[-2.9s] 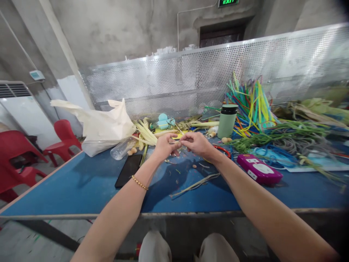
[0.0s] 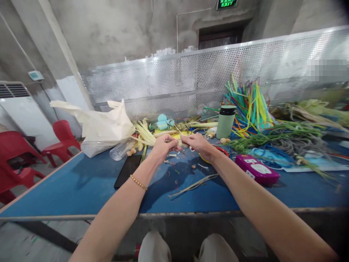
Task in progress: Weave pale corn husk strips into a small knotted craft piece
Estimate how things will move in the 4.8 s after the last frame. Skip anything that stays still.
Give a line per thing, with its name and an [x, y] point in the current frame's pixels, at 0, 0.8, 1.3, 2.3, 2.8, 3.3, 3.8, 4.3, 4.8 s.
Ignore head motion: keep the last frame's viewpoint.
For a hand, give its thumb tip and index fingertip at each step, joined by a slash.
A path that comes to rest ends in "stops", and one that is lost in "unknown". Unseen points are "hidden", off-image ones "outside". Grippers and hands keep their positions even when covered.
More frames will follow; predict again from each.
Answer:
left hand: [181, 141]/[175, 141] [174, 136]/[171, 137] [169, 135]/[167, 136] [179, 137]/[177, 137] [179, 138]/[175, 138] [186, 149]/[183, 145] [185, 149]/[181, 146] [185, 149]/[180, 150] [186, 152]/[182, 153]
right hand: [179, 135]/[186, 147] [178, 143]/[181, 152] [177, 144]/[180, 153] [177, 136]/[182, 140] [179, 135]/[186, 140] [182, 135]/[184, 143] [182, 145]/[181, 145] [181, 143]/[180, 142] [183, 142]/[181, 139]

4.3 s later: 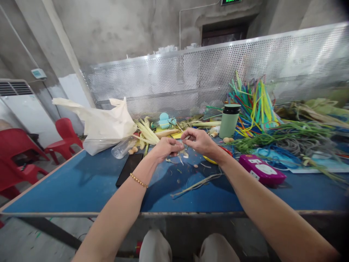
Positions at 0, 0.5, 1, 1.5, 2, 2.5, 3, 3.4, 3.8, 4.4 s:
left hand: [187, 148]/[182, 149] [188, 151]/[184, 152] [188, 151]/[184, 153] [183, 141]/[180, 142] [181, 143]/[180, 145] [181, 141]/[179, 143] [181, 138]/[178, 141] stops

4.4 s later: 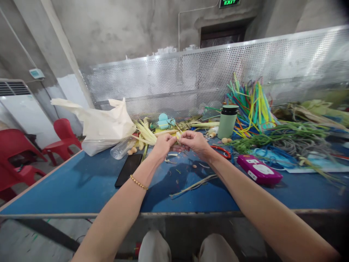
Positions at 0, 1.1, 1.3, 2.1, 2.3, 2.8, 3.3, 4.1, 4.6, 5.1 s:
left hand: [180, 137]/[175, 140] [183, 136]/[183, 141] [184, 139]/[179, 144] [186, 143]/[180, 146] [186, 142]/[183, 147] [179, 135]/[176, 142] [183, 137]/[176, 144] [179, 137]/[174, 143] [180, 143]/[177, 139] [178, 140]/[178, 140]

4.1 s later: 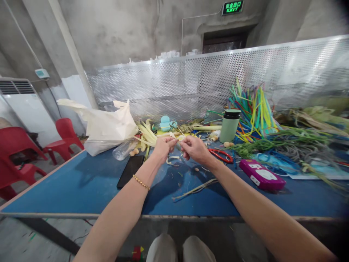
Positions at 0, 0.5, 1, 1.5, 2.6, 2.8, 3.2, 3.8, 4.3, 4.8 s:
pale knotted corn husk piece: [178, 139] [179, 140] [180, 139] [182, 139] [182, 139] [181, 140] [183, 140] [182, 140] [181, 145] [179, 143]
left hand: [181, 139]/[176, 145] [182, 146]/[179, 142] [180, 143]/[180, 142] [180, 141]/[179, 143] [185, 142]/[182, 144] [183, 143]/[181, 145] [185, 146]/[182, 148] [186, 147]/[181, 149] [183, 147]/[181, 148] [181, 146]/[180, 147]

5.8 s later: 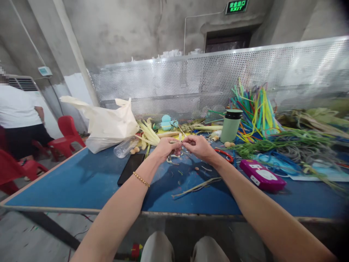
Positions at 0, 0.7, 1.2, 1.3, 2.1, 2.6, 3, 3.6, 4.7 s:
left hand: [185, 144]/[182, 145] [184, 142]/[182, 144] [187, 143]/[183, 146] [187, 143]/[182, 147] [184, 137]/[188, 147] [188, 146]/[187, 147] [182, 141]/[180, 142] [184, 140]/[179, 145] [183, 137]/[180, 143]
right hand: [183, 144]/[182, 146] [183, 142]/[183, 146] [182, 141]/[186, 144] [183, 141]/[186, 145] [182, 140]/[187, 144] [183, 139]/[187, 142] [185, 136]/[186, 139] [178, 143]/[181, 146] [178, 144]/[182, 147]

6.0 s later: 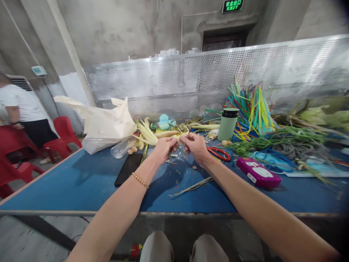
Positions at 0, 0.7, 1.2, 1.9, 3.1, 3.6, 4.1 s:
left hand: [182, 138]/[178, 143] [183, 142]/[177, 146] [176, 132]/[179, 143] [185, 143]/[179, 149] [186, 143]/[179, 150] [186, 146]/[181, 151] [181, 147]/[180, 148]

